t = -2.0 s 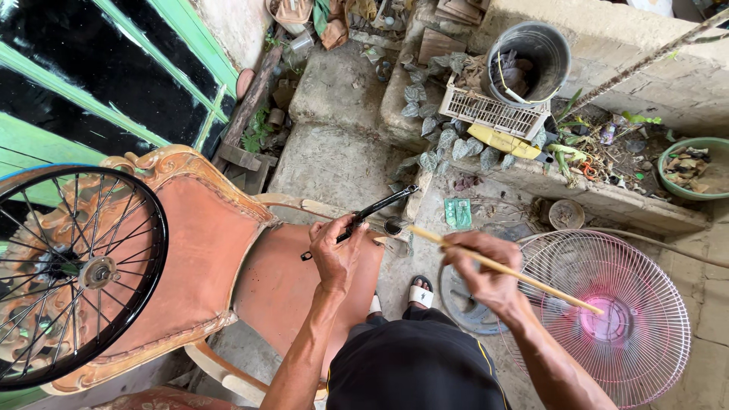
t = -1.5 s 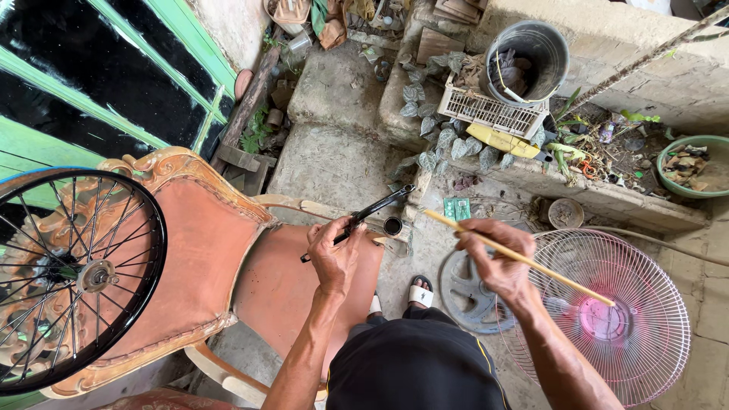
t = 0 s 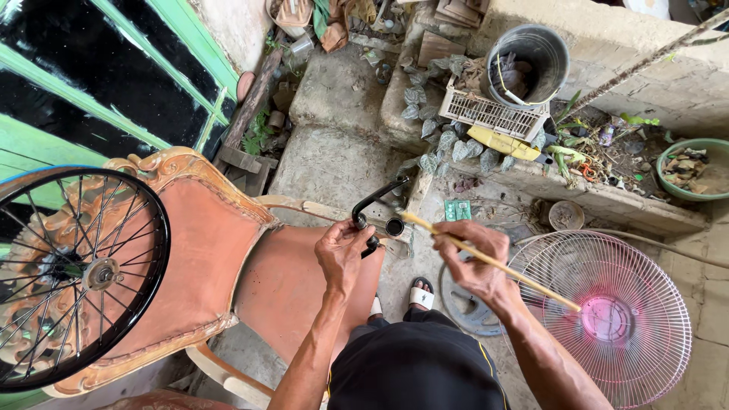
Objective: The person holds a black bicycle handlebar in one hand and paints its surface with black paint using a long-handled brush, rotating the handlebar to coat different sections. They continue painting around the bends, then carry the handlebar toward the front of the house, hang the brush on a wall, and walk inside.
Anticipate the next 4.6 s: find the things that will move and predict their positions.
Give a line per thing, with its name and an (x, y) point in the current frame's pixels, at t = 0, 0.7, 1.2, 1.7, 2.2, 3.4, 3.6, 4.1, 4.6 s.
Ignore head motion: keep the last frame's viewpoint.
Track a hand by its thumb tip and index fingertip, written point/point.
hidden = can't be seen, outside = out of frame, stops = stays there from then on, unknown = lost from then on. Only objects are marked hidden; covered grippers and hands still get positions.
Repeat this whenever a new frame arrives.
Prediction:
black bent metal bicycle handlebar: (364, 228) (362, 230) (358, 231) (358, 230) (364, 229) (334, 208) (334, 209) (340, 210) (344, 210)
long wooden-handled paintbrush: (484, 257) (496, 241) (501, 238) (484, 247) (499, 246) (500, 271) (506, 270) (528, 272) (541, 271)
left hand: (370, 229)/(362, 223) (368, 230)/(359, 225) (364, 231)/(356, 226) (364, 231)/(357, 224) (364, 227)/(359, 223) (320, 201)/(321, 204) (323, 205)/(325, 203) (330, 205)/(341, 195) (338, 209)/(344, 195)
right hand: (448, 237)/(439, 229) (455, 221)/(453, 213) (460, 216)/(455, 210) (443, 224)/(437, 217) (458, 221)/(456, 214) (461, 251)/(456, 242) (468, 251)/(465, 241) (489, 248)/(486, 238) (504, 244)/(502, 236)

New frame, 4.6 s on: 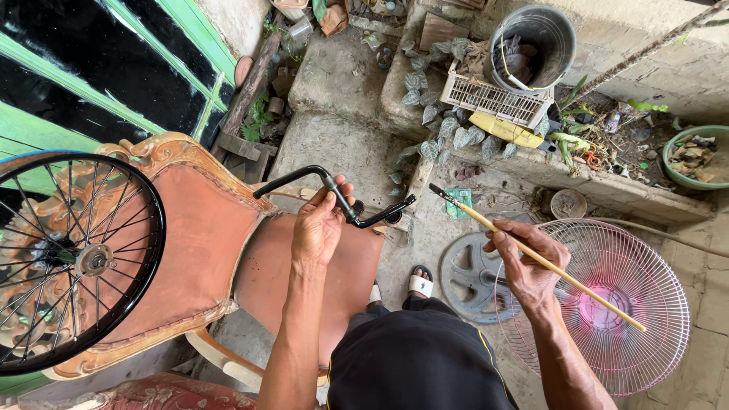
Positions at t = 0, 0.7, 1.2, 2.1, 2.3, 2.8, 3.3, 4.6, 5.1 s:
black bent metal bicycle handlebar: (338, 196) (353, 207) (388, 225) (535, 278) (545, 280) (552, 278) (552, 273) (558, 258) (552, 257)
long wooden-handled paintbrush: (536, 257) (524, 261) (514, 337) outside outside outside outside outside outside
left hand: (332, 194)/(339, 180) (351, 209)/(358, 194) (386, 226)/(394, 219) (541, 289)/(545, 275) (548, 290)/(554, 277) (559, 286)/(563, 281) (556, 281)/(562, 278) (565, 272)/(571, 261) (559, 268)/(564, 259)
right hand: (500, 230)/(498, 222) (487, 236)/(485, 227) (490, 306)/(492, 298) outside outside outside outside outside outside

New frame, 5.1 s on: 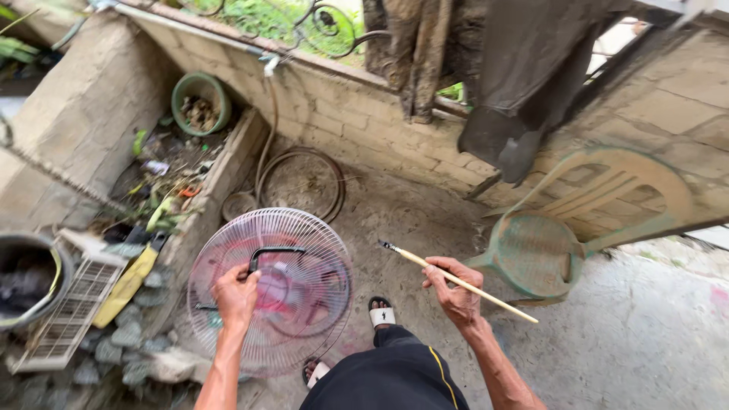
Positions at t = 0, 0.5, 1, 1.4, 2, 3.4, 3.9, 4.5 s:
black bent metal bicycle handlebar: (246, 276) (241, 290) (237, 302) (232, 303) (258, 270) outside outside outside
long wooden-handled paintbrush: (458, 281) (446, 270) (429, 263) (422, 263) (432, 267) outside outside outside
left hand: (258, 270)/(251, 262) (251, 285)/(241, 279) (242, 294)/(237, 290) (234, 299)/(234, 298) (260, 272)/(261, 267) outside outside outside
right hand: (431, 269)/(428, 261) (414, 259)/(412, 251) (396, 257)/(393, 249) (389, 257)/(387, 249) (398, 257)/(395, 249) outside outside outside

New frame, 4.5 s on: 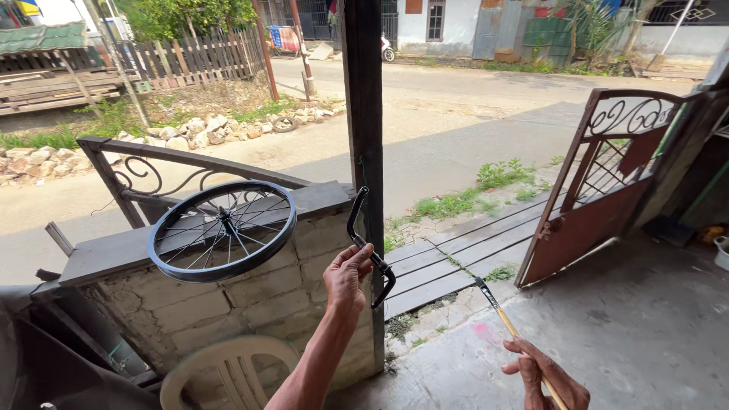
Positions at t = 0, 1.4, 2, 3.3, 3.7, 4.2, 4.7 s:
black bent metal bicycle handlebar: (371, 254) (418, 149) (401, 126) (391, 110) stops
long wooden-handled paintbrush: (529, 356) (535, 206) (511, 167) (501, 165) stops
left hand: (366, 246)/(360, 245) (414, 144)/(408, 147) (398, 122)/(391, 127) (389, 106)/(386, 111) stops
right hand: (524, 354)/(518, 339) (530, 202)/(523, 200) (510, 165)/(503, 165) (499, 163)/(492, 164) stops

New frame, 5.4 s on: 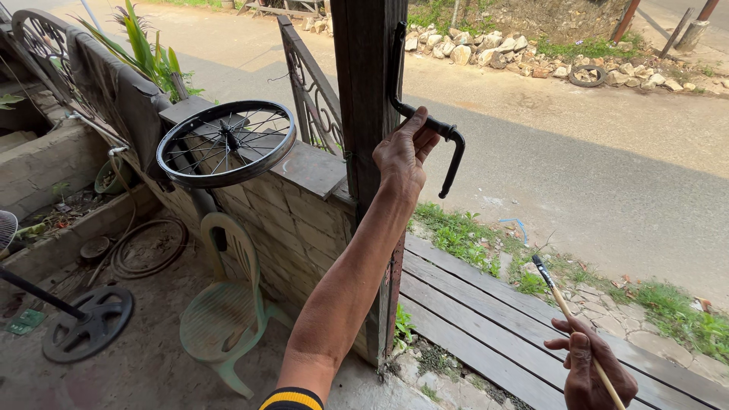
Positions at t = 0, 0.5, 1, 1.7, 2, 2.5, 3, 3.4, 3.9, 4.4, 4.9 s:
black bent metal bicycle handlebar: (427, 122) (428, 120) (430, 123) (433, 119) (435, 118) (429, 164) (441, 264) (307, 352) (78, 391) outside outside
long wooden-handled paintbrush: (582, 339) (587, 345) (587, 347) (588, 352) (590, 353) (589, 353) (574, 375) (434, 382) (224, 359) (78, 335) outside
left hand: (424, 115)/(420, 117) (423, 115)/(419, 120) (424, 117)/(422, 120) (427, 121)/(424, 121) (429, 119)/(426, 119) (432, 151)/(428, 150) (448, 257)/(445, 255) (313, 344)/(312, 341) (93, 378)/(95, 378) outside outside
right hand: (581, 332)/(571, 322) (584, 336)/(574, 326) (583, 339)/(573, 327) (581, 336)/(572, 323) (582, 337)/(573, 324) (584, 338)/(575, 325) (565, 363)/(558, 350) (434, 382)/(430, 376) (201, 357)/(202, 344) (47, 341)/(48, 332) outside

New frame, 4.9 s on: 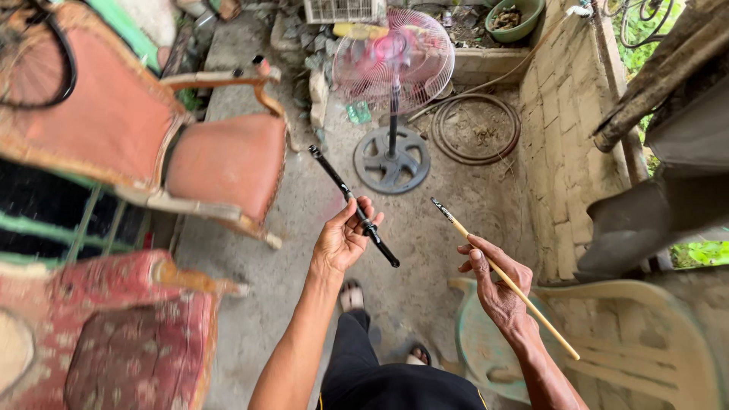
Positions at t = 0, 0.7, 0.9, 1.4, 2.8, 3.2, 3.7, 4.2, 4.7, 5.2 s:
black bent metal bicycle handlebar: (361, 215) (367, 62) (377, 50) (390, 37) (393, 47) stops
long wooden-handled paintbrush: (505, 278) (462, 100) (470, 72) (452, 35) (439, 32) (437, 34) (438, 10) (385, 7) (282, 68) (211, 117)
left hand: (352, 200)/(357, 199) (374, 31)/(374, 37) (387, 17)/(384, 23) (402, 9)/(394, 12) (405, 24)/(394, 22) (405, 22)/(396, 21) outside (323, 16)/(311, 14) (238, 75)/(231, 81) (203, 106)/(214, 117)
right hand: (473, 250)/(470, 235) (444, 81)/(445, 76) (453, 55)/(453, 50) (439, 21)/(441, 15) (427, 21)/(431, 17) (426, 23)/(430, 19) outside (367, 2)/outside (270, 66)/(261, 55) (219, 127)/(187, 90)

